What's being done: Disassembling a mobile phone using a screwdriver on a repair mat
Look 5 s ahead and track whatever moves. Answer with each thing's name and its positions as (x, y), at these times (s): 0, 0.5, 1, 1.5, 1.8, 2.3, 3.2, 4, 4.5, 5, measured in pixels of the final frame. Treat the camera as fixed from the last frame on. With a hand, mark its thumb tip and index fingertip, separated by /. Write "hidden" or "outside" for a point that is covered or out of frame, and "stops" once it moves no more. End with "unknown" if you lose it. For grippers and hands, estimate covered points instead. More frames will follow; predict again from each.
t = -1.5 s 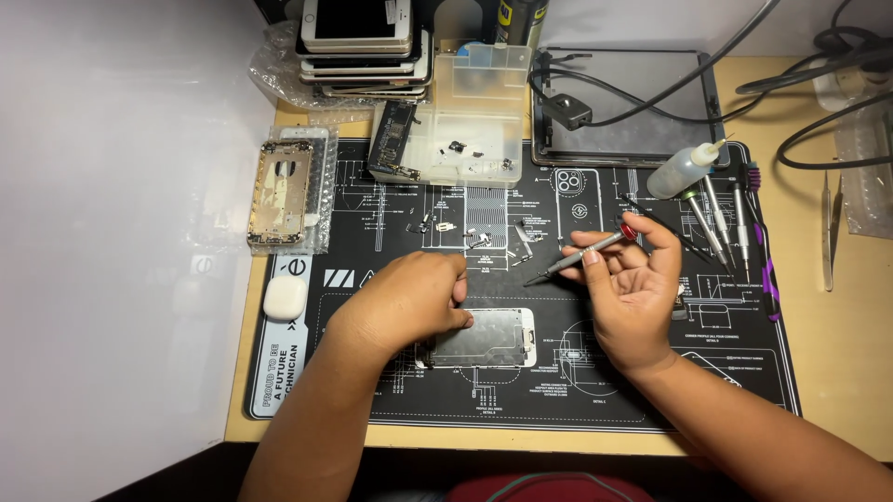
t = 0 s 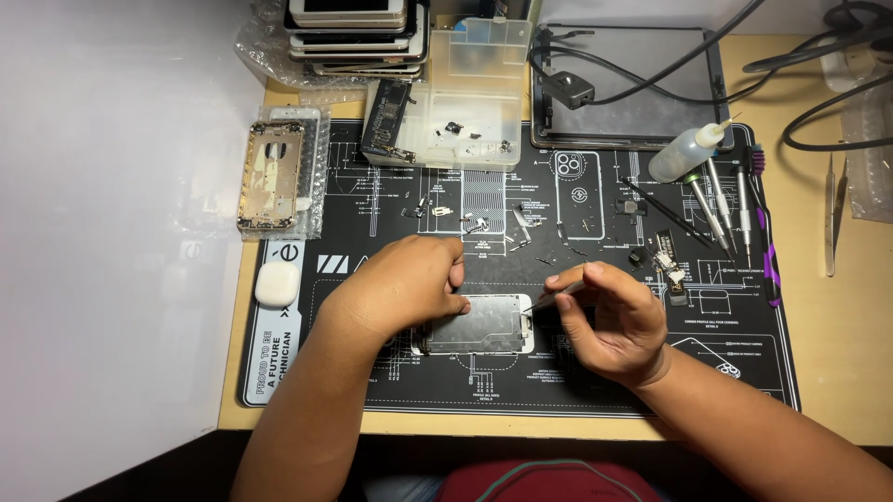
precision screwdriver with red cap: (558, 294) (554, 295) (565, 268) (556, 264) (555, 263) (562, 259) stops
left hand: (458, 309)/(447, 290) (459, 308)/(448, 290) (460, 307)/(449, 288) (461, 307)/(448, 290) (461, 308)/(448, 288) (479, 308)/(479, 296) (505, 313)/(504, 306) stops
right hand: (555, 301)/(587, 269) (546, 300)/(570, 274) (577, 266)/(599, 216) (562, 260)/(578, 210) (561, 259)/(576, 209) (574, 257)/(594, 207) (574, 258)/(596, 211) (568, 252)/(597, 206) stops

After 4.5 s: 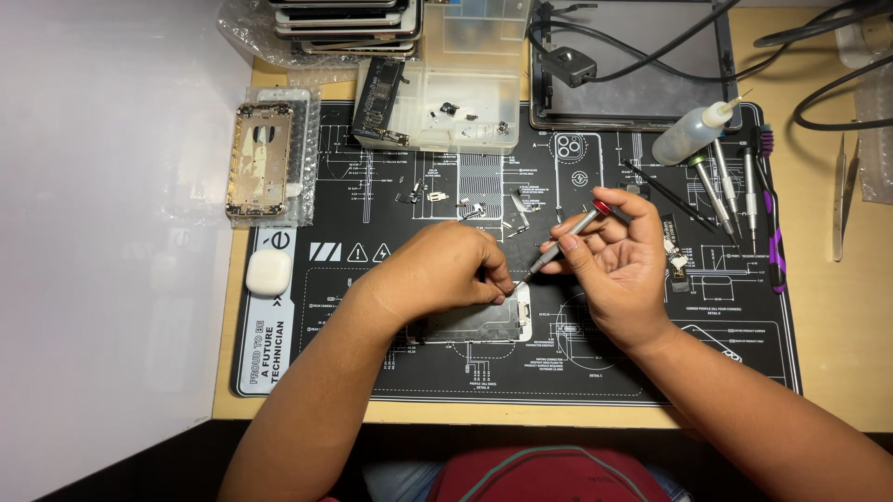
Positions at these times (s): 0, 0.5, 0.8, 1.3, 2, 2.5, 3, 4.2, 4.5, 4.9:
precision screwdriver with red cap: (562, 243) (563, 242) (575, 247) (551, 292) (551, 287) (547, 290) (545, 292) (537, 303) stops
right hand: (568, 238)/(600, 190) (569, 237)/(601, 191) (574, 254)/(617, 206) (544, 298)/(573, 277) (545, 290)/(570, 263) (539, 295)/(565, 270) (531, 302)/(559, 269) (533, 309)/(545, 298) stops

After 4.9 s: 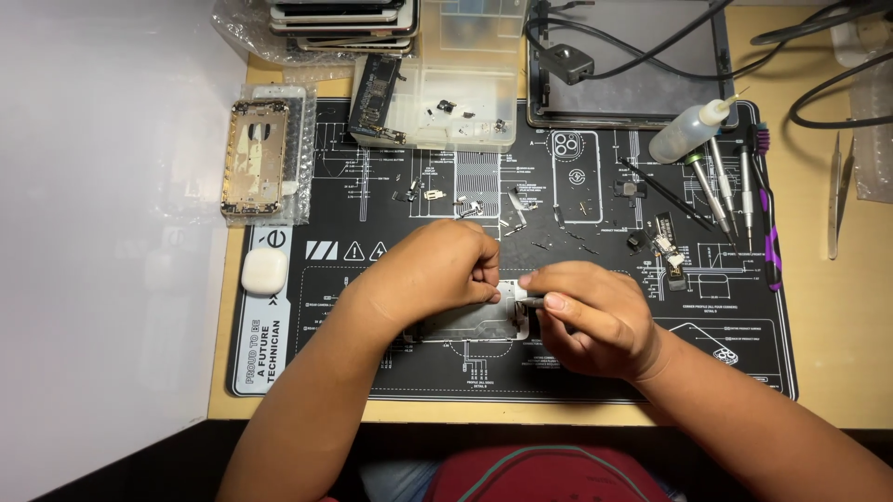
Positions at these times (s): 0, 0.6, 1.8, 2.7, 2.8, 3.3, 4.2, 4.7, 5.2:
precision screwdriver with red cap: (536, 301) (535, 299) (558, 304) (584, 269) (581, 271) (573, 293) (595, 263) (611, 255) (604, 255)
white phone screen assembly: (467, 315) (468, 310) (470, 311) (490, 298) (493, 296) (520, 274) (533, 290) (542, 282) (540, 282)
left hand: (490, 297)/(482, 288) (454, 300)/(447, 281) (465, 321)/(445, 285) (460, 289)/(470, 271) (467, 284)/(481, 270) (520, 278)/(535, 205) (471, 213)/(472, 167) (398, 184)/(397, 179) (408, 196)/(403, 187)
right hand: (535, 305)/(544, 300) (533, 304)/(541, 298) (549, 309)/(568, 305) (588, 272)/(570, 259) (561, 275)/(555, 266) (553, 280)/(548, 297) (570, 263)/(568, 284) (580, 253)/(578, 274) (574, 253)/(571, 274)

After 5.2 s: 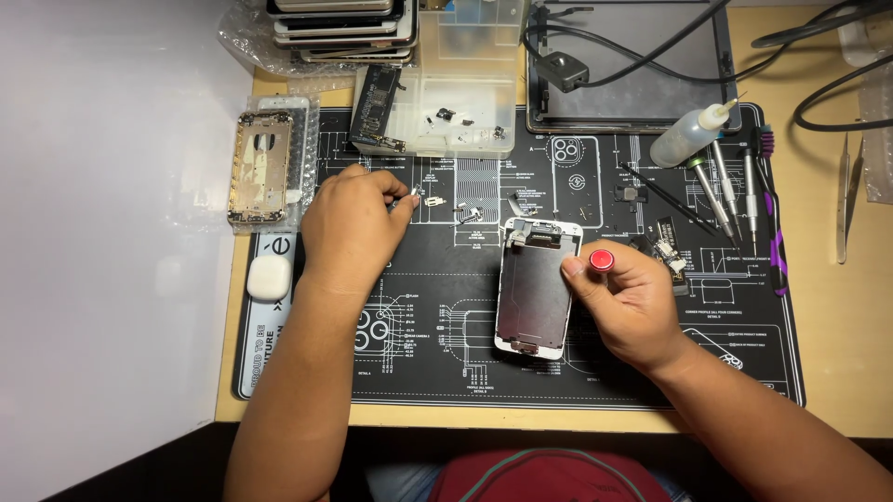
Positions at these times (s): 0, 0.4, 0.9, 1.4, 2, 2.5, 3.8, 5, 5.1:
precision screwdriver with red cap: (600, 262) (596, 260) (604, 244) (602, 238) (593, 244) (588, 249) (553, 263) (612, 262) (608, 264)
white phone screen assembly: (537, 289) (537, 288) (542, 290) (544, 286) (534, 288) (530, 290) (522, 320) (549, 288) (546, 293)
small black phone component: (412, 201) (418, 199) (439, 175) (557, 258) (550, 233) (539, 231) hidden hidden hidden
left hand: (406, 204)/(402, 195) (407, 209)/(408, 204) (427, 188)/(424, 185) (544, 257)/(531, 256) (537, 233)/(532, 234) (523, 230)/(517, 212) (504, 280)/(513, 253) (562, 267)/(560, 236) (561, 268)/(559, 238)
right hand: (570, 260)/(568, 281) (567, 260)/(567, 282) (571, 249)/(576, 276) (572, 242)/(580, 271) (563, 251)/(561, 277) (559, 251)/(559, 277) (541, 270)/(537, 288) (572, 263)/(573, 273) (575, 265)/(573, 277)

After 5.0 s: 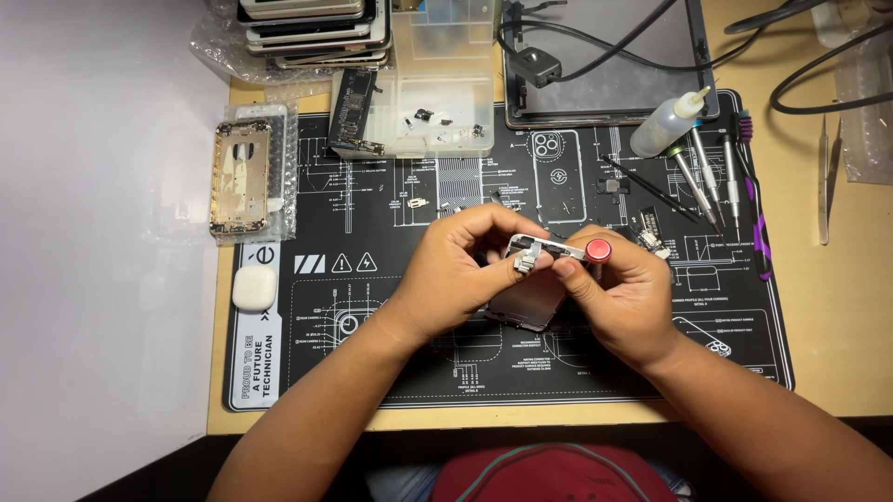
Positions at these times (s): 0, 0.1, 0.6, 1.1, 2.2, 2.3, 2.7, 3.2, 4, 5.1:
precision screwdriver with red cap: (596, 255) (593, 257) (589, 279) (597, 278) (608, 308) (607, 314) (606, 323) (633, 332) (637, 317) (596, 318)
white phone screen assembly: (534, 284) (531, 289) (528, 292) (527, 298) (545, 300) (548, 299) (543, 301) (573, 304) (565, 312) (541, 321)
left hand: (545, 263)/(542, 232) (545, 263)/(541, 234) (548, 278)/(549, 246) (552, 281)/(555, 246) (567, 284)/(568, 256) (568, 283)/(566, 258) (568, 292)/(567, 268) (567, 320)/(583, 271) (408, 209)/(410, 205) (524, 305)/(525, 298)
right hand: (557, 258)/(559, 268) (559, 260)/(559, 272) (559, 271)/(558, 282) (568, 264)/(561, 276) (576, 273)/(573, 284) (574, 276)/(573, 285) (575, 283)/(575, 290) (596, 290)/(599, 293) (594, 275)/(595, 288) (553, 286)/(555, 290)

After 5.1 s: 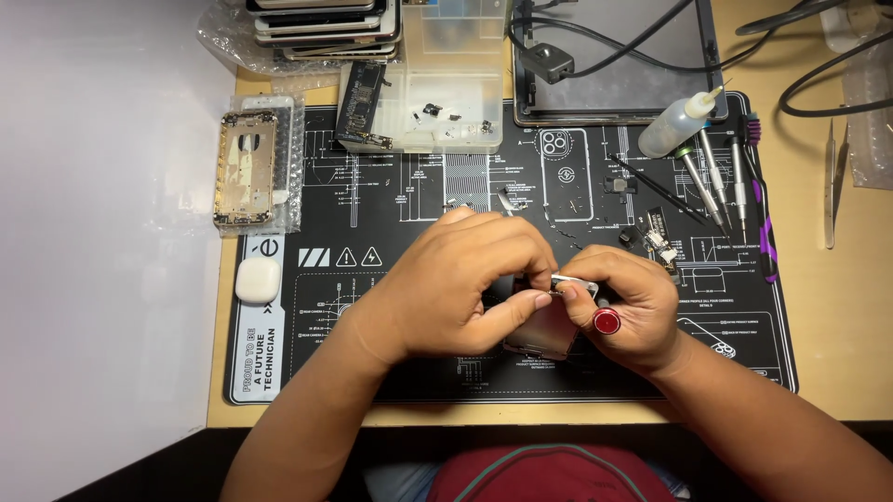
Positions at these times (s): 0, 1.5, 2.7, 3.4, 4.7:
precision screwdriver with red cap: (604, 315) (629, 272) (633, 314) (668, 295) (672, 338)
white phone screen assembly: (550, 317) (539, 295) (557, 301) (578, 287) (579, 295)
left hand: (534, 300)/(535, 293) (530, 257)/(547, 254) (564, 283)/(568, 270) (586, 285)/(576, 269) (588, 303)/(592, 286)
right hand: (562, 282)/(563, 286) (568, 253)/(555, 250) (582, 278)/(579, 279) (610, 266)/(606, 269) (609, 302)/(604, 299)

